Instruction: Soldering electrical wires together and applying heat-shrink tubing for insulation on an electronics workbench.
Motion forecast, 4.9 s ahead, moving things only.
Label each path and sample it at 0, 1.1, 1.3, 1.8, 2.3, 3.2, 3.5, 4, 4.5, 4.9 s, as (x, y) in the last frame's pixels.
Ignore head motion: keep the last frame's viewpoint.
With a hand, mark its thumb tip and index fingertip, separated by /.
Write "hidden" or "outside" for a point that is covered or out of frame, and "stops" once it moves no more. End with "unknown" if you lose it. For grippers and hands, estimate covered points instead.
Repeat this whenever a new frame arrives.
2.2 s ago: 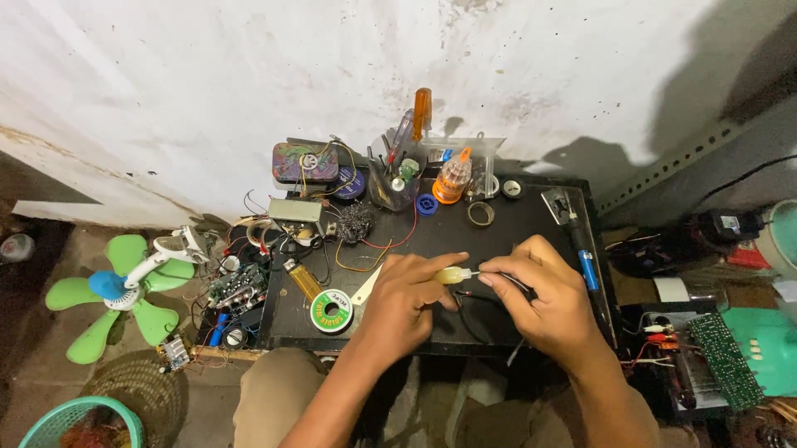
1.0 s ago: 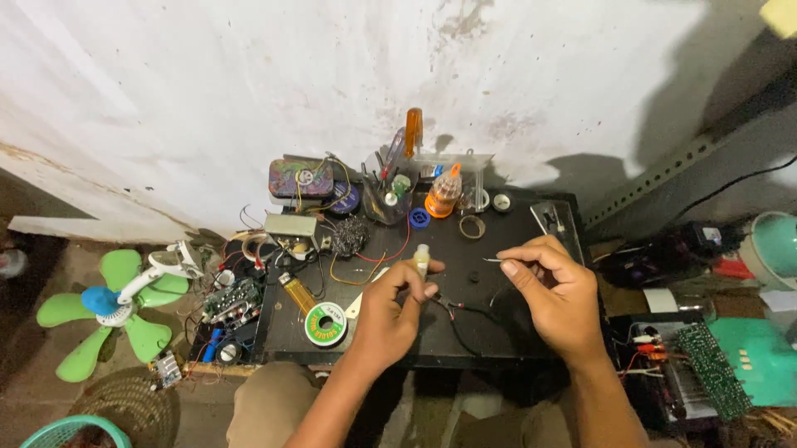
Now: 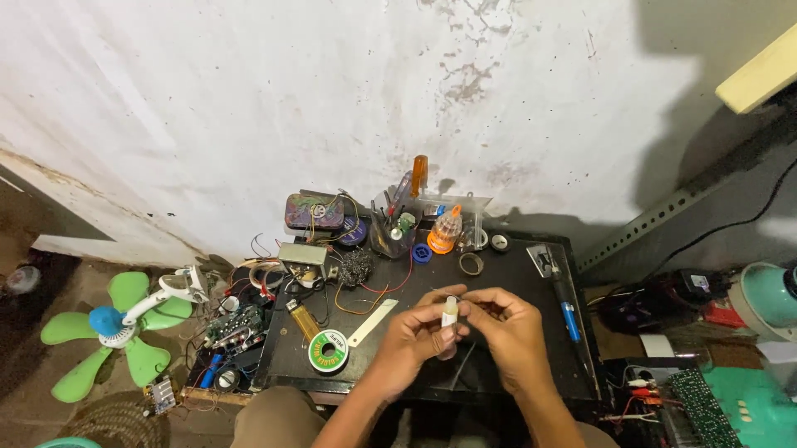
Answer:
yellowish flux syringe tube: (450, 319) (442, 310) (426, 301) (429, 304) (401, 285) (441, 313) (439, 316) (431, 314) (424, 323) (444, 230)
small black tube cap: (473, 311) (473, 311) (473, 311) (473, 311) (473, 311) (467, 296) (461, 306) (455, 294) (450, 293) hidden
short gray wire: (471, 348) (436, 296) (415, 282) (418, 280) hidden hidden (443, 290) (431, 279) (398, 270) (395, 273)
left hand: (456, 334)/(466, 327) (450, 320)/(454, 299) (433, 313)/(436, 285) (433, 315)/(441, 292) (412, 293)/(415, 276) (456, 321)/(455, 298) (450, 320)/(452, 300) (446, 313)/(442, 294) (386, 288)/(414, 278) (406, 296)/(412, 282)
right hand: (459, 306)/(462, 300) (447, 316)/(457, 300) (441, 339)/(444, 314) (428, 325)/(427, 313) (492, 312)/(491, 304) (470, 306)/(468, 288) (462, 309)/(464, 297) (445, 308)/(456, 289) (444, 311)/(448, 283) (437, 228)/(445, 214)

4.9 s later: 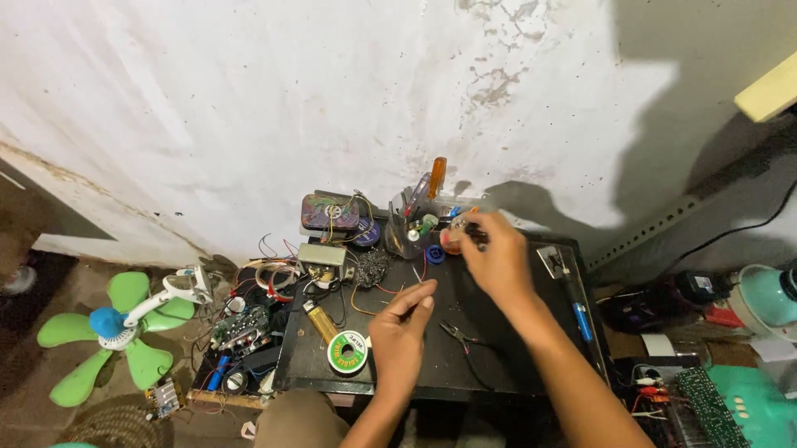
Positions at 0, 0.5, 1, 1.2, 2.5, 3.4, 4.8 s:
yellowish flux syringe tube: (463, 234) hidden hidden hidden (439, 230) stops
short gray wire: (417, 276) (411, 272) (413, 270) (405, 271) (436, 352) (440, 361) (440, 372)
left hand: (429, 299)/(434, 286) (420, 299)/(426, 281) (412, 293)/(420, 280) (402, 297)/(407, 295) (437, 318)/(441, 312) (440, 322)/(440, 319) (448, 322)/(446, 314)
right hand: (457, 232)/(464, 218) (445, 225)/(446, 224) (446, 234)/(440, 211) (447, 221)/(442, 201) (487, 346)/(486, 343) (486, 347)/(482, 340) (475, 338)/(467, 314)

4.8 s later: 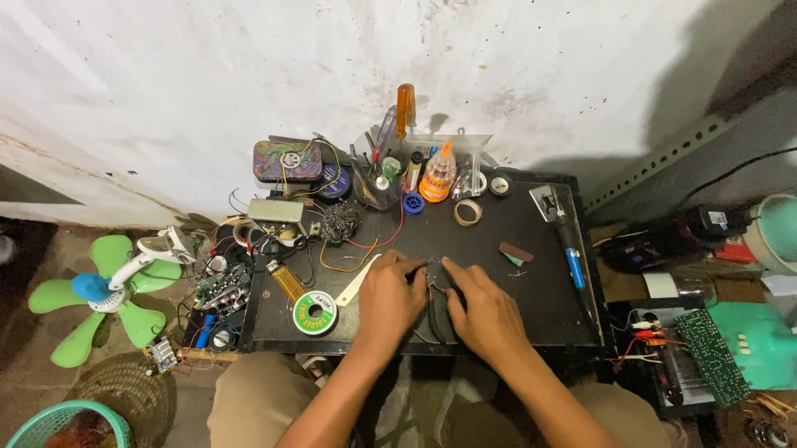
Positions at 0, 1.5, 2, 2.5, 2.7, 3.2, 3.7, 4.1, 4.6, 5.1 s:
short gray wire: (415, 329) (403, 312) (406, 321) stops
blue and black soldering iron: (567, 239) (573, 236) (587, 240) (513, 274) (498, 290) (483, 289) stops
left hand: (423, 276)/(422, 267) (389, 253)/(380, 249) (392, 249)/(390, 247) (416, 261)/(417, 259) (416, 263)/(419, 260) stops
right hand: (453, 293)/(444, 266) (556, 236)/(572, 233) (578, 241)/(590, 238) (514, 289)/(515, 267) (492, 298)/(497, 276) (481, 293)/(484, 279) stops

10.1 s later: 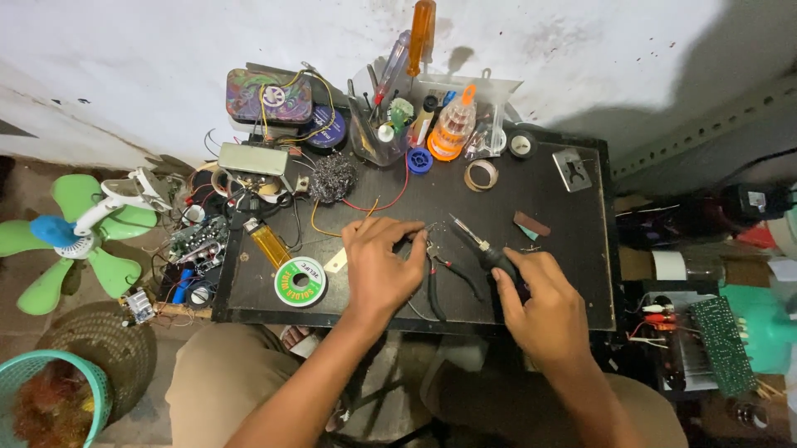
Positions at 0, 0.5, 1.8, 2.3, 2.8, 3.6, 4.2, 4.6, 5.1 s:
blue and black soldering iron: (498, 263) (489, 269) (487, 268) (486, 268) (493, 262) (517, 251) (506, 258) (514, 257) (599, 238)
left hand: (421, 233)/(424, 228) (424, 233)/(426, 235) (427, 233)/(427, 231) (428, 231)/(429, 232) (414, 227)/(416, 226) (411, 217)/(403, 207) (507, 250)/(492, 275) (518, 255)/(514, 269) (410, 253)/(410, 244)
right hand: (497, 271)/(504, 253) (489, 280)/(495, 257) (486, 279)/(494, 256) (486, 278)/(492, 257) (495, 277)/(501, 253) (514, 256)/(523, 240) (508, 267)/(517, 241) (548, 304)/(506, 285) (631, 254)/(610, 236)

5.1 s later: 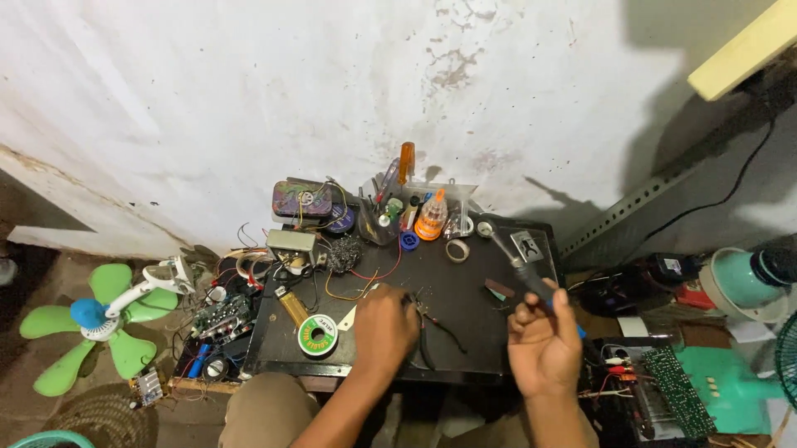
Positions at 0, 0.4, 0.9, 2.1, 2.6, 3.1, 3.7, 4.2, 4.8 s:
short gray wire: (408, 355) (414, 356) (424, 349) (409, 331) (412, 322) (423, 265) (417, 266) stops
blue and black soldering iron: (538, 286) (526, 287) (528, 291) (529, 296) (530, 307) (499, 331) (490, 331) stops
left hand: (407, 309)/(406, 302) (418, 301)/(417, 294) (418, 287)/(417, 286) (420, 268)/(423, 268) (421, 275)/(423, 274) (420, 278)/(422, 274) stops
right hand: (559, 294)/(546, 285) (550, 302)/(537, 282) (553, 305)/(538, 282) (550, 311)/(539, 288) (553, 313)/(537, 301) (504, 345)/(511, 319) (497, 346)/(497, 325) stops

